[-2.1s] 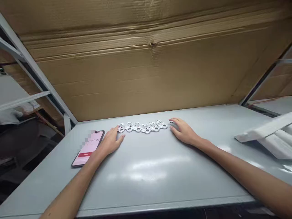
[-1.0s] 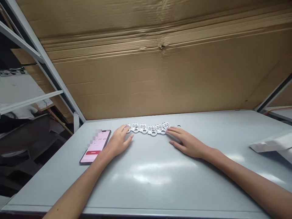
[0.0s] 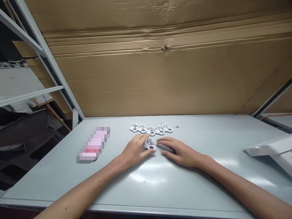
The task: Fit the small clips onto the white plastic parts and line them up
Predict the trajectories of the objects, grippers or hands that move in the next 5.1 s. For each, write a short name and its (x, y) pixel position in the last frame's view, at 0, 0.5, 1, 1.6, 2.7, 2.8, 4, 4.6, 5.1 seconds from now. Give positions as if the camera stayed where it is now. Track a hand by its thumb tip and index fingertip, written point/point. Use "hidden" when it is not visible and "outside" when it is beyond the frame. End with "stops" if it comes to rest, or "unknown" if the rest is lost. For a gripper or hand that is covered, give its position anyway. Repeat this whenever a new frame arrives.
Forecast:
white plastic ring part: (150, 144) (152, 144) (150, 143) (152, 142) (128, 128) (124, 127) stops
white plastic ring part: (134, 127) (134, 127) (134, 127) (134, 127) (134, 127) (134, 127) (134, 127) (133, 129) (151, 145)
small red clip: hidden hidden hidden (175, 130) (184, 132) stops
left hand: (155, 150)/(154, 135) (151, 150)/(148, 141) (154, 148)/(152, 141) (150, 145)/(149, 138) (132, 133)/(130, 124) (127, 130)/(125, 122) (134, 133)/(135, 127) (135, 132)/(135, 124) (155, 152)/(155, 137)
right hand: (163, 152)/(155, 145) (157, 143)/(154, 143) (154, 141)/(150, 143) (178, 129)/(173, 130) (168, 143)/(163, 143) (168, 144)/(164, 144) (162, 147)/(157, 132) (167, 145)/(161, 140) (165, 147)/(158, 142)

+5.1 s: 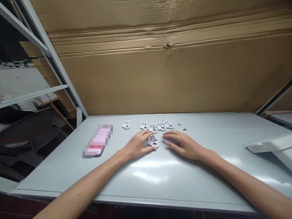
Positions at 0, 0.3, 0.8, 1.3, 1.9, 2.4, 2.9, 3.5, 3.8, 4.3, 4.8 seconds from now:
white plastic ring part: (153, 142) (154, 143) (157, 145) (157, 143) (152, 141) (151, 141) (152, 142) (141, 139) (138, 133) (134, 124) (135, 124)
small red clip: hidden hidden hidden (163, 135) (171, 128) (172, 127) (182, 129) stops
left hand: (157, 149)/(158, 134) (157, 152)/(156, 138) (159, 152)/(158, 142) (157, 149)/(157, 138) (151, 145)/(151, 136) (151, 146)/(152, 135) (154, 149)/(156, 137) (143, 142)/(147, 134) (140, 137)/(142, 131) (143, 139)/(141, 130) (146, 136)/(144, 127)
right hand: (167, 144)/(160, 139) (164, 146)/(156, 140) (161, 145)/(156, 146) (165, 134)/(162, 136) (172, 130)/(169, 127) (173, 127)/(170, 125) (183, 128)/(181, 130) (166, 146)/(160, 145) (168, 142)/(161, 144) (167, 144)/(160, 143) (167, 145)/(160, 141)

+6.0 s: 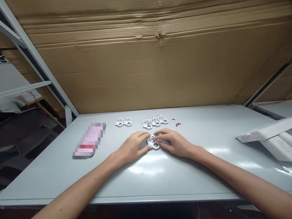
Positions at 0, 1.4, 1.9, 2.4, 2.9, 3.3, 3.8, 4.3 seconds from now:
white plastic ring part: (153, 142) (150, 141) (147, 139) (147, 138) (137, 131) (139, 128) (137, 121) (137, 121)
small red clip: hidden (165, 125) hidden hidden hidden hidden (179, 125) (179, 125)
left hand: (153, 148)/(154, 137) (148, 146)/(148, 136) (146, 143)/(146, 135) (146, 148)/(152, 144) (138, 140)/(141, 135) (140, 144)/(142, 134) (140, 134)/(140, 126) (148, 142)/(151, 135)
right hand: (158, 143)/(152, 142) (169, 129)/(163, 123) (171, 126)/(165, 121) (178, 123)/(171, 118) (178, 123)/(170, 118) (176, 124)/(169, 118) (161, 145)/(154, 142) (162, 144)/(154, 139)

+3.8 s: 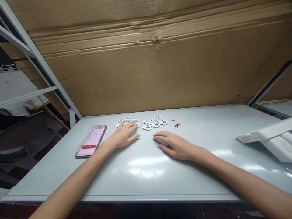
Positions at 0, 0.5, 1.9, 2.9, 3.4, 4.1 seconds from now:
white plastic ring part: (146, 125) (146, 129) (156, 142) (151, 139) (151, 139) (146, 133)
small red clip: hidden hidden (158, 134) (161, 125) hidden hidden
left hand: (139, 135)/(139, 127) (147, 143)/(149, 136) (152, 151)/(156, 148) (148, 146)/(151, 145) (149, 148)/(153, 146) (149, 148)/(150, 139)
right hand: (159, 146)/(152, 143) (159, 145)/(152, 140) (162, 133)/(158, 135) (169, 126)/(163, 123) (179, 116)/(175, 113) (164, 135)/(159, 134)

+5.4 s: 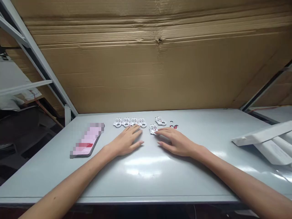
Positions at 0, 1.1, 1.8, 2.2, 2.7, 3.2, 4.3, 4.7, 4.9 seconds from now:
white plastic ring part: (154, 129) (152, 140) (149, 139) (149, 139) (149, 138) (149, 138) (150, 138) (151, 137) (149, 135)
small red clip: hidden hidden (169, 120) (167, 122) (165, 124) (163, 125) (171, 126) stops
left hand: (143, 143)/(144, 133) (150, 159)/(157, 146) (147, 155)/(153, 145) (148, 156)/(154, 145) (147, 155)/(152, 144) (146, 155)/(152, 144) (145, 151)/(149, 141) (148, 157)/(150, 138) (142, 145)/(142, 131)
right hand: (159, 143)/(152, 135) (156, 139)/(152, 140) (170, 122)/(168, 122) (170, 126)/(167, 122) (168, 129)/(167, 128) (164, 127)/(162, 129) (174, 125)/(172, 126) (163, 136)/(156, 128) (155, 149)/(146, 139)

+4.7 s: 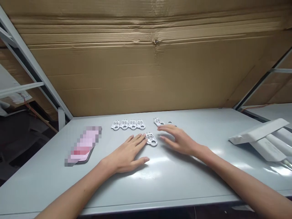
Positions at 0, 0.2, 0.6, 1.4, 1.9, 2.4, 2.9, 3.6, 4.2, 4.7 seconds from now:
white plastic ring part: (151, 139) (149, 137) (149, 128) (149, 124) stops
white plastic ring part: (158, 122) (158, 122) (158, 122) (157, 122) (159, 123) (147, 142) stops
small red clip: hidden hidden hidden hidden hidden hidden hidden (158, 123) (150, 133) hidden
left hand: (149, 160)/(150, 140) (142, 148)/(142, 133) (131, 137)/(127, 127) (130, 136)/(127, 127) (130, 137)/(128, 128) (140, 144)/(144, 137) (145, 156)/(150, 148) (145, 156)/(150, 149) (144, 155)/(150, 146) (145, 155)/(150, 149)
right hand: (163, 137)/(156, 130) (155, 151)/(146, 142) (152, 139)/(147, 132) (163, 127)/(157, 119) (160, 127)/(157, 122) (149, 150)/(144, 139) (150, 141)/(149, 146) (159, 125)/(157, 127) (157, 128)/(155, 131) (155, 136)/(150, 138)

